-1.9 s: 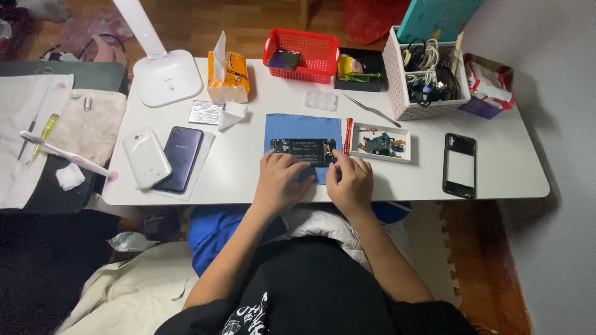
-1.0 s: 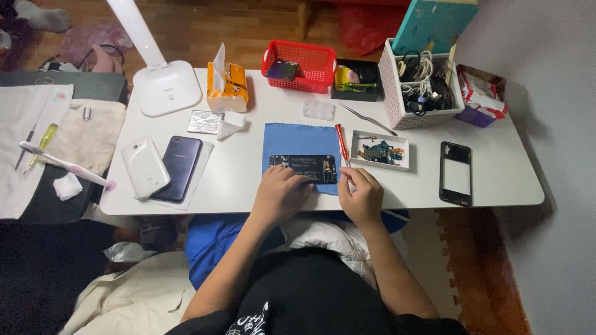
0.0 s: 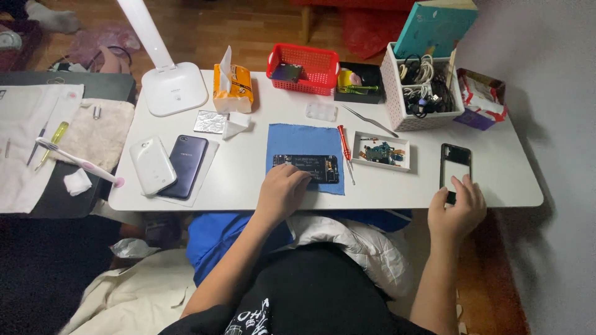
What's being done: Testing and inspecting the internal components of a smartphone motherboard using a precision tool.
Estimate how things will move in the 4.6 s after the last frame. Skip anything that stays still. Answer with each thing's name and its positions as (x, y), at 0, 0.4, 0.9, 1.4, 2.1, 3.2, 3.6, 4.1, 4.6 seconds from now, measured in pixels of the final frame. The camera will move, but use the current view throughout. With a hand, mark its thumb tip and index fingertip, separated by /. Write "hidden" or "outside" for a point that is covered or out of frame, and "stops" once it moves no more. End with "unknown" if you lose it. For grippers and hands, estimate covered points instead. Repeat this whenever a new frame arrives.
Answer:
thin black-handled precision tool: hidden hidden hidden (330, 168) (285, 160) (291, 163) (282, 155) (323, 182) (333, 186)
left hand: (306, 177)/(309, 177) (306, 178)/(309, 176) (306, 176)/(309, 175) (310, 181)/(308, 158) (292, 162)/(294, 160) (305, 174)/(298, 166) (299, 168)/(296, 158) (314, 189)/(320, 182) (313, 199)/(323, 192)
right hand: (445, 188)/(450, 178) (437, 148)/(443, 138) (424, 76)/(428, 75) (370, 160)/(371, 159) (309, 192)/(310, 191) (313, 193)/(315, 202) (313, 196)/(317, 204) (312, 197)/(315, 196) (326, 183)/(323, 193)

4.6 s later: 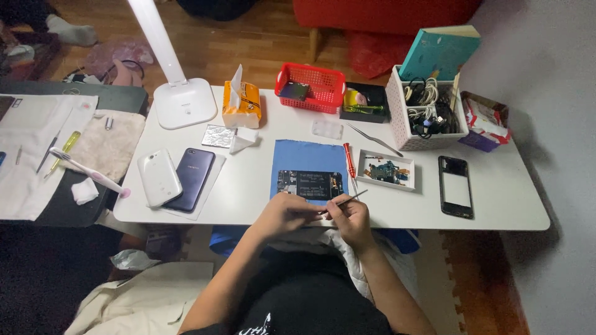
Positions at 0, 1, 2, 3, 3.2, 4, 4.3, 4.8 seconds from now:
thin black-handled precision tool: (335, 206) (363, 194) (371, 200) (358, 217) (358, 218) (356, 216) (355, 215) (365, 208)
left hand: (316, 218)/(326, 211) (303, 187)/(304, 186) (316, 198)/(315, 198) stops
right hand: (328, 202)/(325, 212) (373, 191)/(360, 191) (368, 195)/(360, 197) (354, 212)/(349, 210) (352, 214)/(348, 211) (355, 214)/(348, 211) (354, 213)/(346, 211) (359, 206)/(352, 204)

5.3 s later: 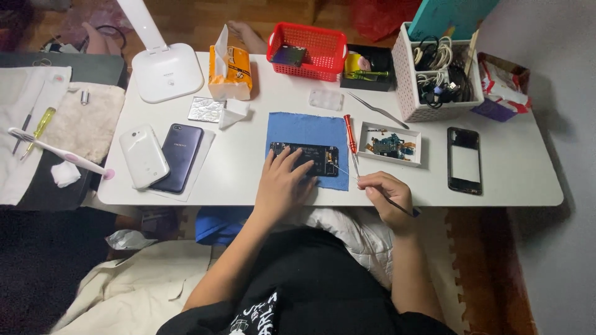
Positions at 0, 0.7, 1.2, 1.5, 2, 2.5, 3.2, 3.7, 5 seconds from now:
thin black-handled precision tool: (370, 188) (371, 188) (372, 184) (371, 188) (373, 186) (368, 186) (376, 190) (364, 190) (357, 189)

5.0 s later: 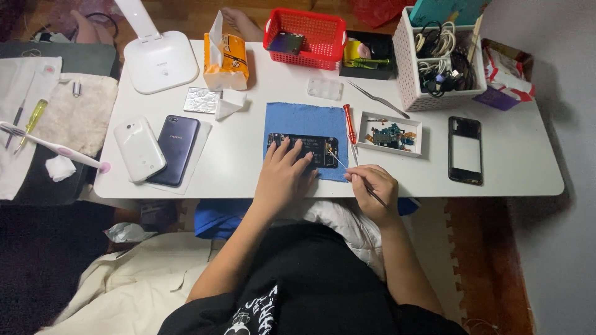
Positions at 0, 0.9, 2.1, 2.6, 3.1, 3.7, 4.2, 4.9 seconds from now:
thin black-handled precision tool: (358, 180) (345, 183) (342, 187) (339, 184) (342, 188) (345, 193) (340, 185) (346, 186)
right hand: (355, 173)/(345, 173) (339, 177)/(331, 172) (351, 199)/(339, 193) (346, 194)/(334, 188) (344, 201)/(337, 194) (346, 201)/(342, 190) (343, 197)/(337, 187) (350, 196)/(345, 186)

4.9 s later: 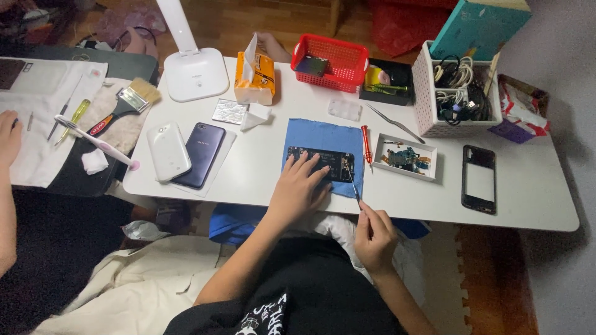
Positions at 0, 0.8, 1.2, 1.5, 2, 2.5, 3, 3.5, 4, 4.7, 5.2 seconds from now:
thin black-handled precision tool: (359, 204) (361, 203) (369, 205) (370, 202) (362, 202) (373, 198) (367, 166) (365, 170) stops
right hand: (363, 214)/(359, 204) (367, 212)/(362, 203) (370, 212)/(364, 203) (372, 211)/(367, 202) (368, 212)/(363, 203) (376, 209)/(372, 201) (367, 174)/(357, 167) (362, 177)/(355, 170) stops

